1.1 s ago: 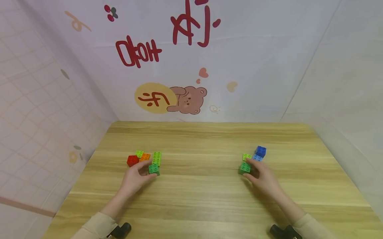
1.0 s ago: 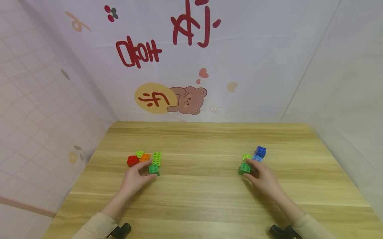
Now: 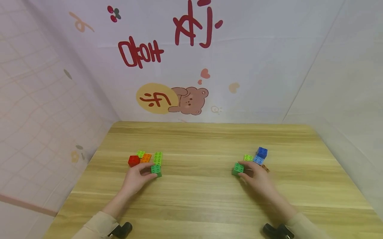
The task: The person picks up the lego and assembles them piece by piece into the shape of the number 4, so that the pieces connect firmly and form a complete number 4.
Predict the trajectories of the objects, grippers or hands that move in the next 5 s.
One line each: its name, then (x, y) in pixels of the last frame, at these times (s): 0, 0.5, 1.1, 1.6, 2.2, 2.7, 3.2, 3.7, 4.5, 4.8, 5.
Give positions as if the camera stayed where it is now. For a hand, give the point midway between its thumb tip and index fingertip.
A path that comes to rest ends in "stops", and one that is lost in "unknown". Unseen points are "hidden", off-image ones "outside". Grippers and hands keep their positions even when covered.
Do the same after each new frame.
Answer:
green square lego brick: (156, 171) (167, 168) (185, 168) (196, 163) (205, 161) (207, 162) stops
green square lego brick: (238, 169) (217, 170) (208, 169) stops
left hand: (155, 170) (167, 168) (184, 168) (195, 163) (205, 161) (208, 161) stops
right hand: (240, 169) (219, 169) (209, 168) stops

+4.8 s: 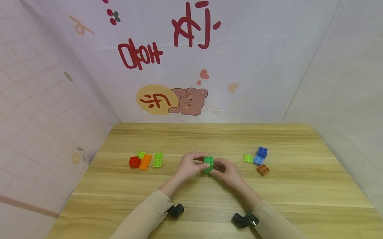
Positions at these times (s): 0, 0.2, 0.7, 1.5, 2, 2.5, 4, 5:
long lime green lego plate: (158, 160) (158, 160) (158, 160) (158, 160) (158, 160) (158, 160) (159, 159) (166, 160)
left hand: (210, 161) (210, 162) (209, 162) (209, 162) (208, 161) (192, 158) (162, 159) (168, 160)

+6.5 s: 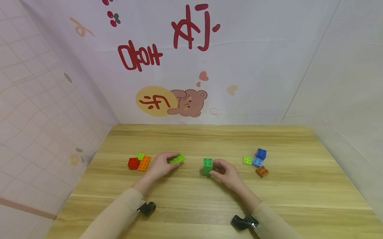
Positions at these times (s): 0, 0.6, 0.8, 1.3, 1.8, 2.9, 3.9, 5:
long lime green lego plate: (177, 159) (192, 155) (196, 154) (202, 156) (203, 160) stops
left hand: (179, 159) (195, 155) (199, 154) (204, 156) (206, 160) stops

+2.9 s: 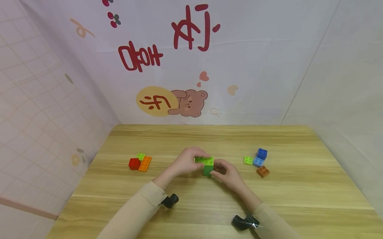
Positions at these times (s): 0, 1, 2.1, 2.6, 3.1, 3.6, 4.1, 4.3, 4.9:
red square lego brick: (134, 163) (134, 163) (134, 163) (134, 163) (134, 163) (134, 163) (131, 162) (130, 161) (127, 159)
left hand: (208, 162) (208, 162) (208, 162) (208, 163) (206, 158) (178, 156) (148, 159) (144, 159) (147, 162)

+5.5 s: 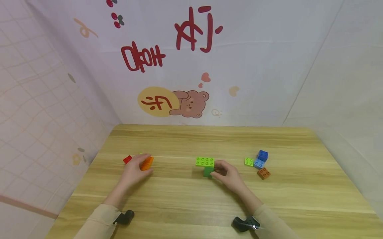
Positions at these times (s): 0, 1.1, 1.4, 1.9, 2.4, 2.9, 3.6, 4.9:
long orange lego plate: (147, 163) (158, 162) (159, 163) (159, 164) (159, 165) (159, 165) (160, 166) (189, 156)
left hand: (151, 163) (160, 161) (161, 163) (162, 164) (162, 166) (162, 166) (163, 166) (193, 157)

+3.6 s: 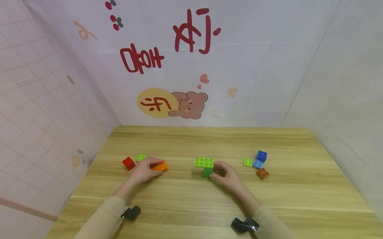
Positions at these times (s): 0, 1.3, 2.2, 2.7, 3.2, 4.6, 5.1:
long orange lego plate: (159, 167) (188, 156) (196, 160) stops
left hand: (162, 167) (193, 158) (200, 162) stops
right hand: (211, 171) (210, 163) stops

